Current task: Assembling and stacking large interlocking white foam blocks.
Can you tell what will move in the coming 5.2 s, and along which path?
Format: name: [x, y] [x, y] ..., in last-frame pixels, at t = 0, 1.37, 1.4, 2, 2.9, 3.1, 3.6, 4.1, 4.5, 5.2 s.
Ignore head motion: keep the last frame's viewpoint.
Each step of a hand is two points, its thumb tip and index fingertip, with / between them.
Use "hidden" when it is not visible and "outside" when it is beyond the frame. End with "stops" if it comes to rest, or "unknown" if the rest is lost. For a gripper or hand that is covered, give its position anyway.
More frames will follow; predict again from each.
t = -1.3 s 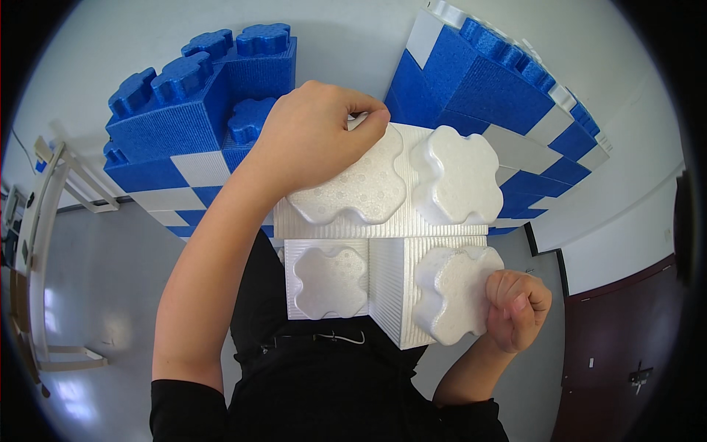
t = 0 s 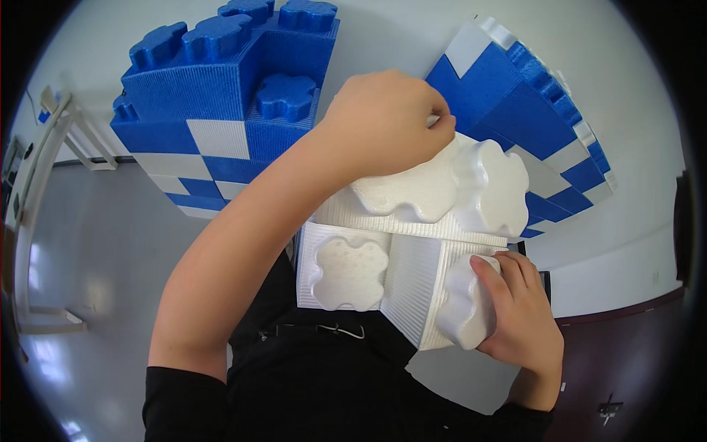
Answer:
small white single-stud foam block: [451, 293] [356, 297] [357, 293] [374, 303] [367, 287] [364, 288] [437, 324] [475, 331] [458, 288] [459, 292]
left hand: [439, 125]/[429, 119] [440, 125]/[431, 122] [440, 125]/[432, 122] [445, 132]/[435, 126] [357, 348]/[440, 298] [351, 342]/[430, 303] [398, 410]/[511, 375] [483, 386]/[520, 372] [485, 337]/[518, 310] [490, 343]/[515, 318]
right hand: [468, 331]/[474, 264] [373, 340]/[336, 246] [374, 338]/[338, 244] [468, 287]/[456, 285] [410, 264]/[412, 276] [406, 263]/[411, 276] [429, 254]/[423, 262] [441, 270]/[446, 241] [458, 277]/[461, 247] [497, 291]/[498, 263]

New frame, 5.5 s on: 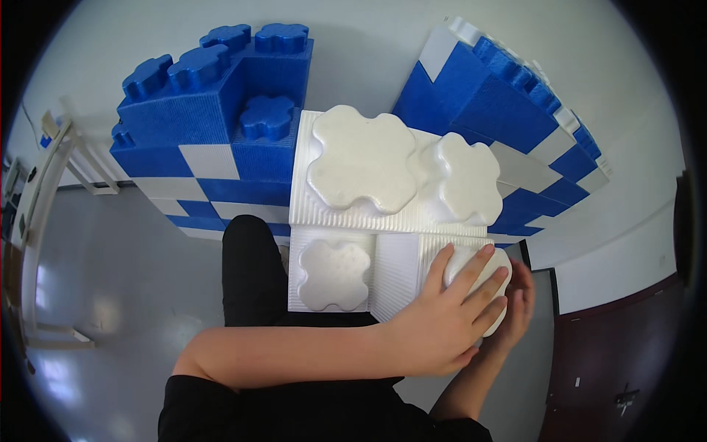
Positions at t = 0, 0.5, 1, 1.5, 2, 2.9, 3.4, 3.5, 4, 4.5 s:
small white single-stud foam block: [436, 285] [433, 284] [429, 289] [427, 296] [427, 294] [436, 330] [336, 306] [334, 305] [336, 303] [345, 304]
left hand: [476, 340]/[502, 303] [364, 151]/[361, 105] [375, 164]/[369, 114] [380, 180]/[381, 126] [382, 175]/[388, 132] [379, 165]/[385, 123] [380, 169]/[387, 126] [381, 171]/[388, 128] stops
right hand: [514, 292]/[514, 263] [458, 298]/[468, 251] [446, 285]/[462, 254] [431, 305]/[452, 252] [451, 320]/[441, 262] [466, 379]/[505, 295] [368, 360]/[323, 268] [354, 375]/[317, 274] [344, 370]/[333, 295] [324, 324]/[352, 332]

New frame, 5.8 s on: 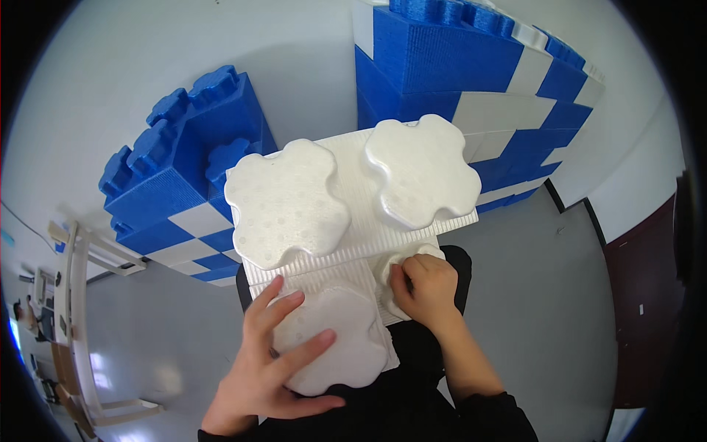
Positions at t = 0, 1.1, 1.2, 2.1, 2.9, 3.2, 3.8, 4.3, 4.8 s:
small white single-stud foam block: [326, 331] [324, 335] [324, 335] [323, 333] [322, 333] [322, 336] [325, 364] [439, 313] [427, 294]
left hand: [331, 387]/[322, 341] [234, 354]/[195, 274] [224, 253]/[198, 189] [291, 222]/[276, 160] [295, 215]/[278, 155] [295, 216]/[278, 157] [296, 211]/[282, 150] [276, 207]/[272, 152] [262, 205]/[269, 149]
right hand: [395, 268]/[405, 277] [392, 266]/[404, 276] [397, 267]/[409, 276] [363, 360]/[282, 309] [367, 362]/[281, 310] [368, 363]/[285, 312] [383, 393]/[292, 352] [475, 350]/[457, 255] [460, 336]/[446, 231]

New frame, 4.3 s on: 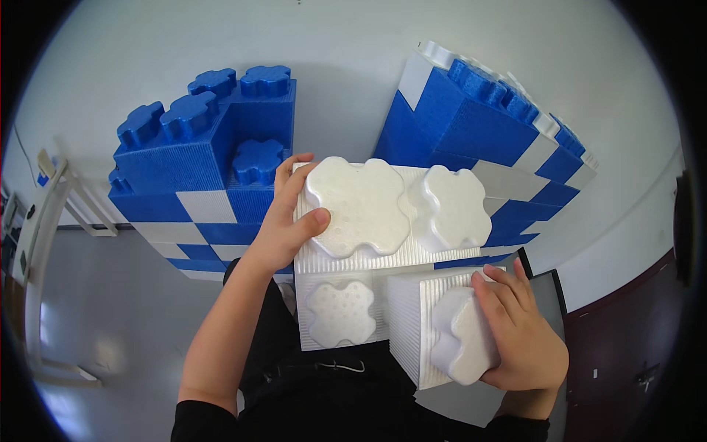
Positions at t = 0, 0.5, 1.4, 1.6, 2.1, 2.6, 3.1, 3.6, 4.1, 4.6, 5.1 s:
small white single-stud foam block: [447, 329] [436, 315] [425, 319] stops
left hand: [333, 216]/[324, 166] [322, 210]/[319, 162] [326, 227]/[321, 172] [324, 232]/[321, 174] [318, 231]/[318, 177] [322, 230]/[319, 175] [325, 229]/[321, 174] [322, 228]/[319, 175] [321, 229]/[318, 174] [319, 231]/[317, 175] [326, 223]/[319, 172]
right hand: [468, 364]/[472, 284] [455, 354]/[462, 266] [429, 352]/[452, 281] [432, 342]/[453, 283] [431, 343]/[451, 284] [432, 339]/[450, 282] [433, 337]/[450, 281] [433, 339]/[453, 282] [430, 352]/[453, 282] [465, 344]/[438, 291] [454, 345]/[444, 288]

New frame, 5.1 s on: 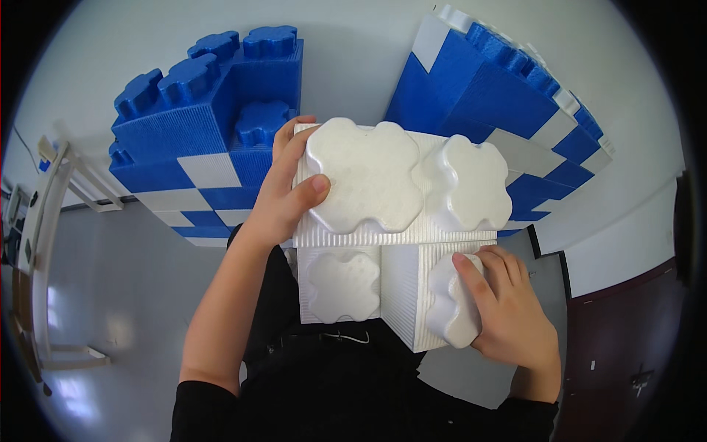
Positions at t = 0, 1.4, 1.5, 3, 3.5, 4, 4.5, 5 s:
small white single-stud foam block: [436, 295] [349, 312] [350, 312] [358, 319] stops
left hand: [332, 184]/[327, 130] [337, 180]/[331, 129] [337, 179]/[332, 129] [335, 199]/[328, 138] [322, 196]/[322, 136] stops
right hand: [463, 323]/[457, 261] [379, 347]/[326, 272] [376, 346]/[324, 272] [429, 326]/[433, 280] [419, 264]/[415, 266] stops

